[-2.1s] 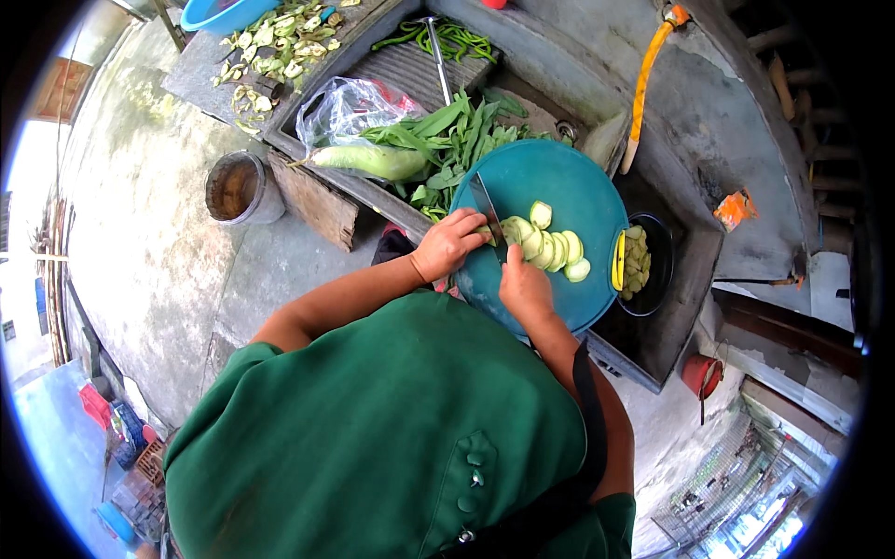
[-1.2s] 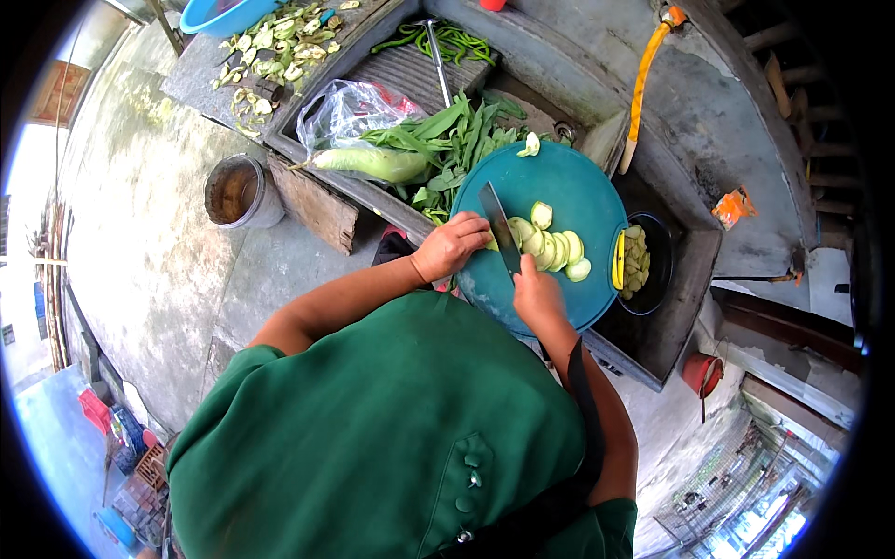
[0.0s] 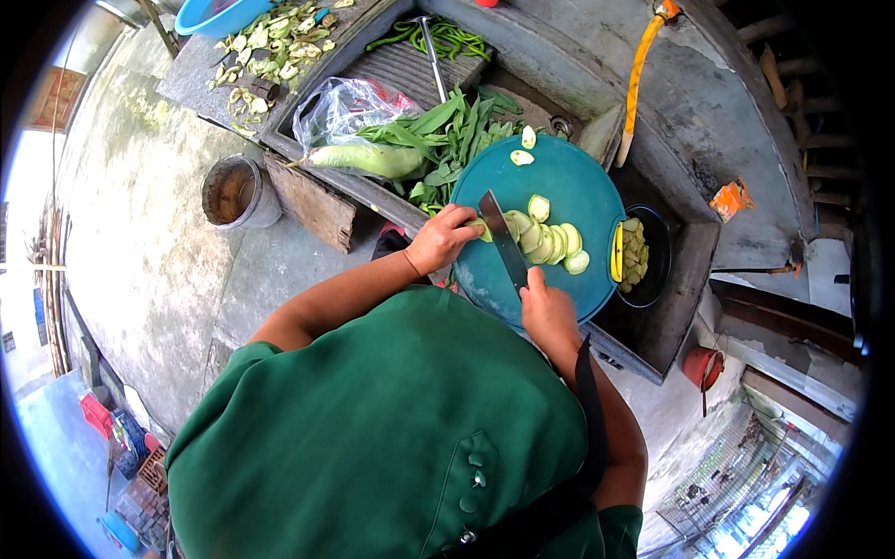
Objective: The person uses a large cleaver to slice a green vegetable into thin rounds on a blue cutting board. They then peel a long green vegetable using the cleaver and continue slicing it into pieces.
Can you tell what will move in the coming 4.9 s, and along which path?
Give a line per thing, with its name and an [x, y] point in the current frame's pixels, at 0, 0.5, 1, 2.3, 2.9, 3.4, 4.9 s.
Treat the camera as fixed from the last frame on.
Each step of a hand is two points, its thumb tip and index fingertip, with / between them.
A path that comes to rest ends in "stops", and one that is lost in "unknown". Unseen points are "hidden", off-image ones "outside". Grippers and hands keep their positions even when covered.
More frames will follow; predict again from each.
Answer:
large steel cleaver: [503, 242] [485, 222] [497, 242] [485, 221] [479, 227] [473, 228] [512, 297]
left hand: [471, 236]/[481, 228] [473, 236]/[482, 230] [471, 235]/[477, 229] [464, 234]/[471, 229] [459, 234]/[467, 229] [455, 239]/[463, 234] [514, 254]/[516, 246]
right hand: [524, 292]/[534, 282] [508, 274]/[513, 261] [517, 290]/[527, 278] [499, 265]/[511, 254] [498, 271]/[507, 260] [500, 277]/[503, 265] [561, 320]/[562, 320]

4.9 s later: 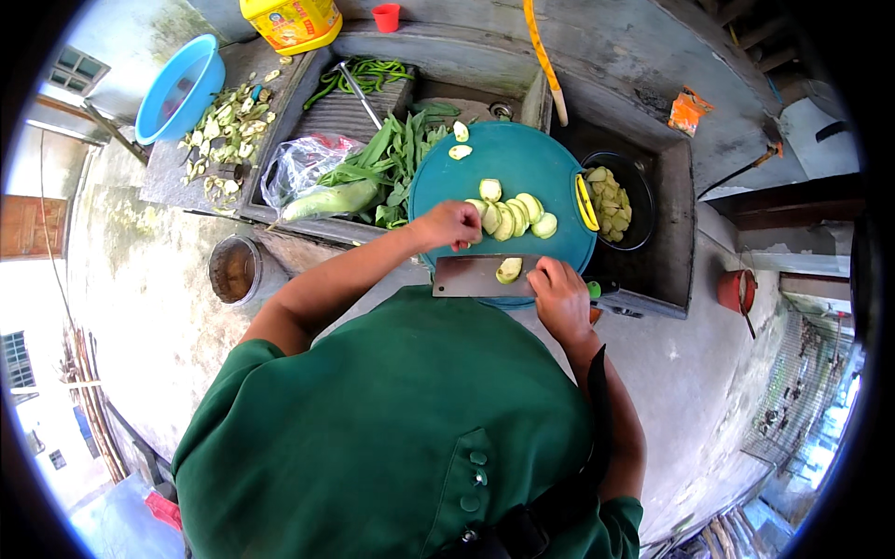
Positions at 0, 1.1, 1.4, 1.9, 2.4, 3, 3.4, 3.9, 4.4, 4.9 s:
large steel cleaver: [487, 277] [496, 268] [538, 248] [524, 242] [516, 246] [515, 248] [495, 241] [453, 240] [442, 238] [433, 242]
pale green eggplant slice: [509, 270] [462, 183] [450, 192] [448, 198] [425, 197] [405, 198] [450, 202] [426, 219] [421, 220] [417, 225]
left hand: [479, 238]/[479, 231] [458, 183]/[450, 179] [445, 190]/[436, 187] [437, 200]/[438, 188] [426, 193]/[430, 193] [416, 178]/[426, 187] [446, 204]/[442, 194] [422, 219]/[414, 210] [422, 218]/[411, 208] [425, 225]/[413, 218]
right hand: [541, 283]/[541, 282] [545, 293]/[544, 285] [548, 297]/[553, 289] [534, 291]/[539, 284] [526, 295]/[532, 285] [524, 297]/[530, 288] [510, 289]/[515, 281] [479, 279]/[483, 266] [474, 282]/[475, 271] [465, 295]/[468, 291]

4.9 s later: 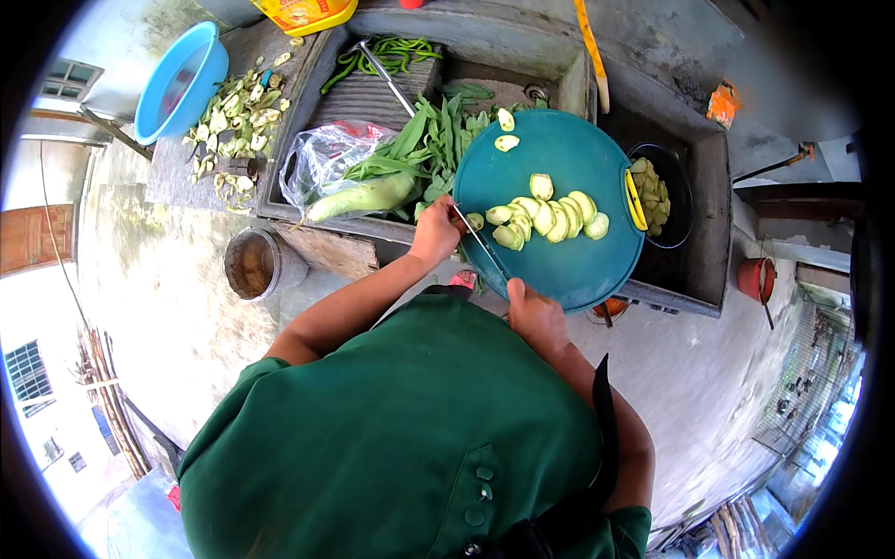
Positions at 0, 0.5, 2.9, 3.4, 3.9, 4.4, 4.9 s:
large steel cleaver: [481, 243] [489, 237] [491, 222] [504, 240] [499, 243] [498, 242] [488, 232]
right hand: [516, 301]/[520, 297] [517, 292]/[523, 279] [519, 282]/[522, 266] [523, 285]/[533, 269] [524, 291]/[532, 279] [525, 290]/[531, 279] [522, 292]/[525, 280]

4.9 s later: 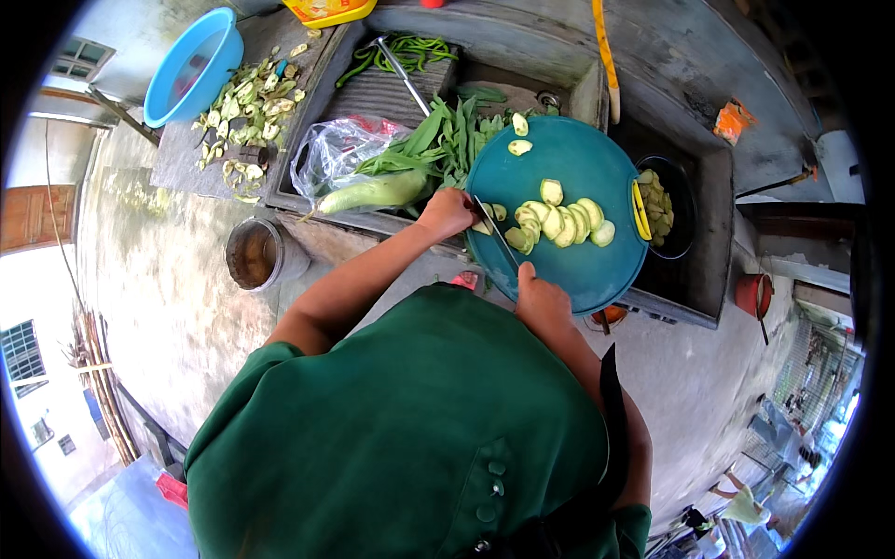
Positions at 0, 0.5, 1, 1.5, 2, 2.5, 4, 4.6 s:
large steel cleaver: [496, 233] [532, 215] [547, 222] [536, 229] [518, 250] [508, 256] [492, 240] [629, 288]
pale green eggplant slice: hidden [516, 239] [520, 238] [487, 218] [486, 235] [487, 238] [480, 243] [559, 202]
left hand: [475, 218]/[471, 216] [478, 213]/[479, 208] [513, 237]/[512, 220] [483, 217]/[483, 214] [486, 232]/[480, 230] [484, 234]/[479, 232] [478, 247]/[471, 240] [566, 187]/[570, 184]
right hand: [527, 294]/[530, 282] [545, 269]/[556, 254] [557, 275]/[567, 263] [548, 282]/[558, 271] [537, 300]/[547, 290] [536, 307]/[539, 296] [521, 291]/[525, 279] [616, 334]/[621, 334]

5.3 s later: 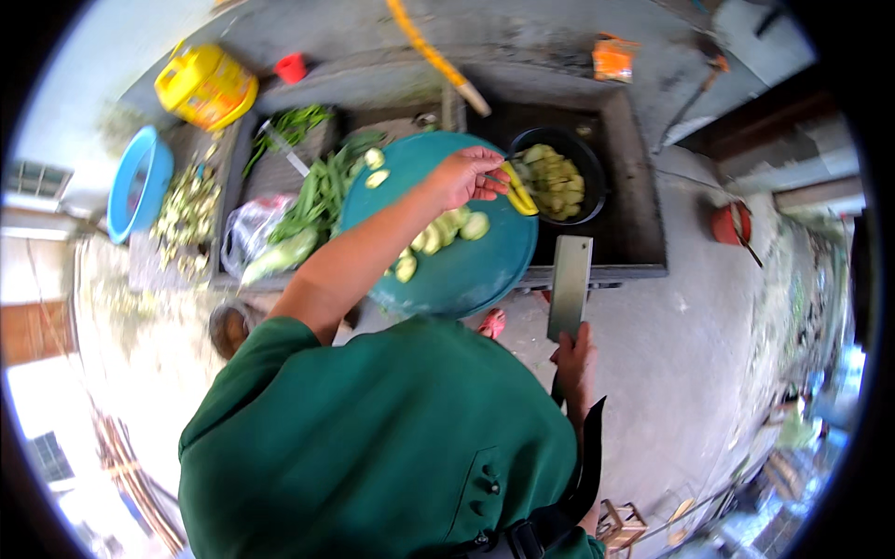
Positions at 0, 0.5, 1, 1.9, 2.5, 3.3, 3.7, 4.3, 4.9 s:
large steel cleaver: [569, 289] [481, 253] [446, 265] [406, 272] [403, 274] [407, 271] [402, 270] stops
pale green eggplant slice: [406, 267] [409, 265] [375, 256] [368, 264] stops
left hand: [496, 161]/[498, 163] [423, 281]/[409, 263] [373, 258]/[376, 254] [372, 263]/[370, 264] [375, 263]/[371, 265] [371, 266]/[375, 261] [367, 264]/[369, 251] [370, 259]/[358, 245] [368, 263]/[361, 253]
right hand: [563, 334]/[569, 334] [499, 298]/[508, 295] [469, 309]/[477, 298] [434, 304]/[439, 291] [433, 306]/[440, 293] [433, 301]/[438, 290] [432, 306]/[437, 294] stops

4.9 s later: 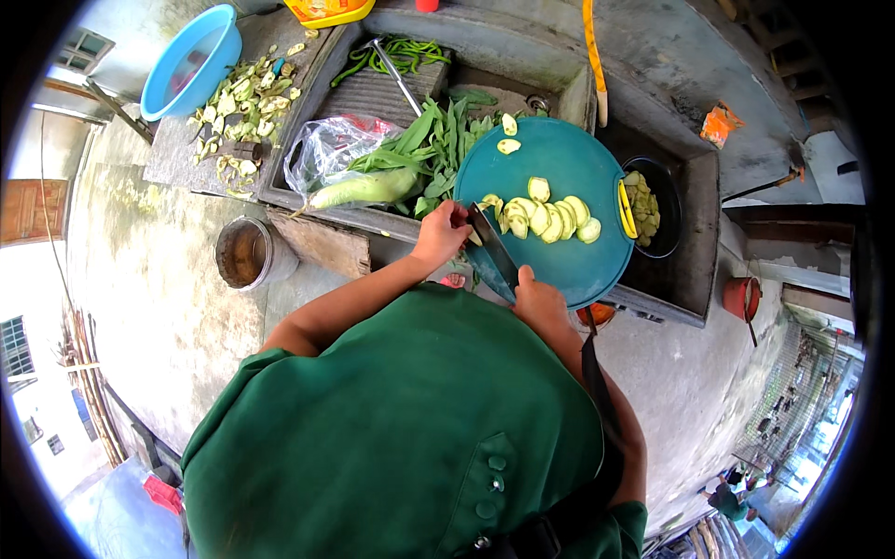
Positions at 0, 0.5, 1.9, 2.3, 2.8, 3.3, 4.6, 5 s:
large steel cleaver: [494, 247] [528, 244] [503, 253] [493, 256] [491, 258] [490, 250] [506, 254] [499, 247]
left hand: [462, 228]/[457, 215] [456, 223]/[461, 216] [458, 239]/[446, 237] [467, 243]/[456, 240] [466, 244]/[456, 241] [473, 249]/[461, 234] [477, 231]/[469, 225] [478, 240]/[475, 237]
right hand: [515, 292]/[525, 281] [537, 289]/[547, 285] [524, 300]/[534, 292] [521, 299]/[530, 294] [519, 305]/[529, 295] [516, 296]/[526, 285] [526, 295]/[536, 283] [520, 288]/[528, 279]

